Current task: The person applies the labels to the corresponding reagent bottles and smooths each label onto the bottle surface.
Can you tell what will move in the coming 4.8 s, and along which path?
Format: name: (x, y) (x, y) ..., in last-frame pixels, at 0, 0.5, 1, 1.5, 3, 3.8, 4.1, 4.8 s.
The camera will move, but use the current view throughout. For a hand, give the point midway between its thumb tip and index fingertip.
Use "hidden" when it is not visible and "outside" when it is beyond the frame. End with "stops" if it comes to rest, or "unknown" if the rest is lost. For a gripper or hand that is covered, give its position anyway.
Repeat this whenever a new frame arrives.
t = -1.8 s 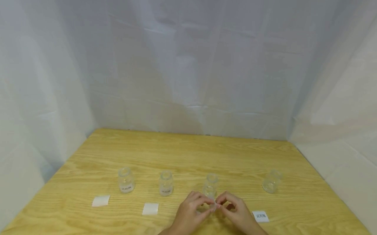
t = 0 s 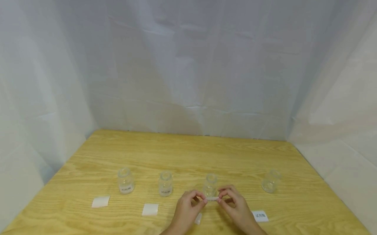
left hand: (202, 196) (201, 192) (201, 190) (200, 188) (202, 182) stops
right hand: (212, 197) (212, 194) (211, 192) (211, 191) (205, 184) (208, 185) stops

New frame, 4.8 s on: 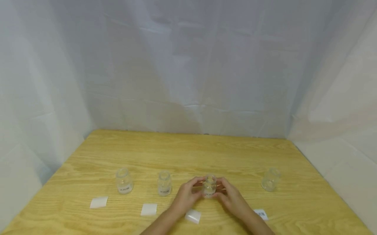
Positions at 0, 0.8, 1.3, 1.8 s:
left hand: (201, 183) (201, 182) (201, 181) (218, 168)
right hand: (207, 186) (208, 185) (210, 183) (239, 170)

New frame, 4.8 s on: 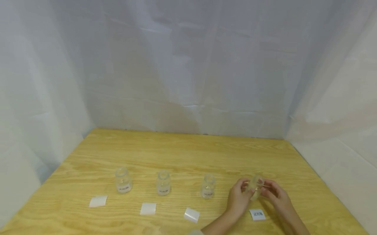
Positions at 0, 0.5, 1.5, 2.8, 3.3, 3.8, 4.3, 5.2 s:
left hand: (246, 182) (244, 185) (246, 207) (246, 209) (245, 207) (245, 208) stops
right hand: (254, 183) (253, 185) (253, 200) (253, 208) (252, 204) (250, 203) (249, 203) (244, 207)

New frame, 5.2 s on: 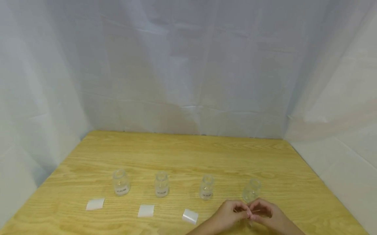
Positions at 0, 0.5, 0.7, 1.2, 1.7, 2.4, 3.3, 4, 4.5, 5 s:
white printed label: (250, 215) (251, 213) (251, 209) (253, 203) (255, 198) (259, 193) (259, 194) (253, 200) (253, 203) (253, 205)
white label backing paper: hidden (249, 210) (248, 205) (246, 202) (242, 196) (246, 226) (239, 221) (243, 224) stops
left hand: (243, 211) (242, 206) (241, 203) (235, 196) (229, 193) (233, 217) (225, 209) (240, 203) (246, 202) (248, 204)
right hand: (243, 208) (246, 207) (247, 204) (250, 199) (254, 195) (258, 192) (258, 193) (252, 197) (250, 199) (248, 202)

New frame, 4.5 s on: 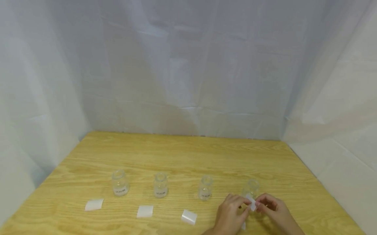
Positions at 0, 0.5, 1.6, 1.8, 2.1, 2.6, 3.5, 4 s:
left hand: (244, 203) (247, 204) (242, 199) (241, 198) (240, 197) (241, 197) (240, 196) (239, 195)

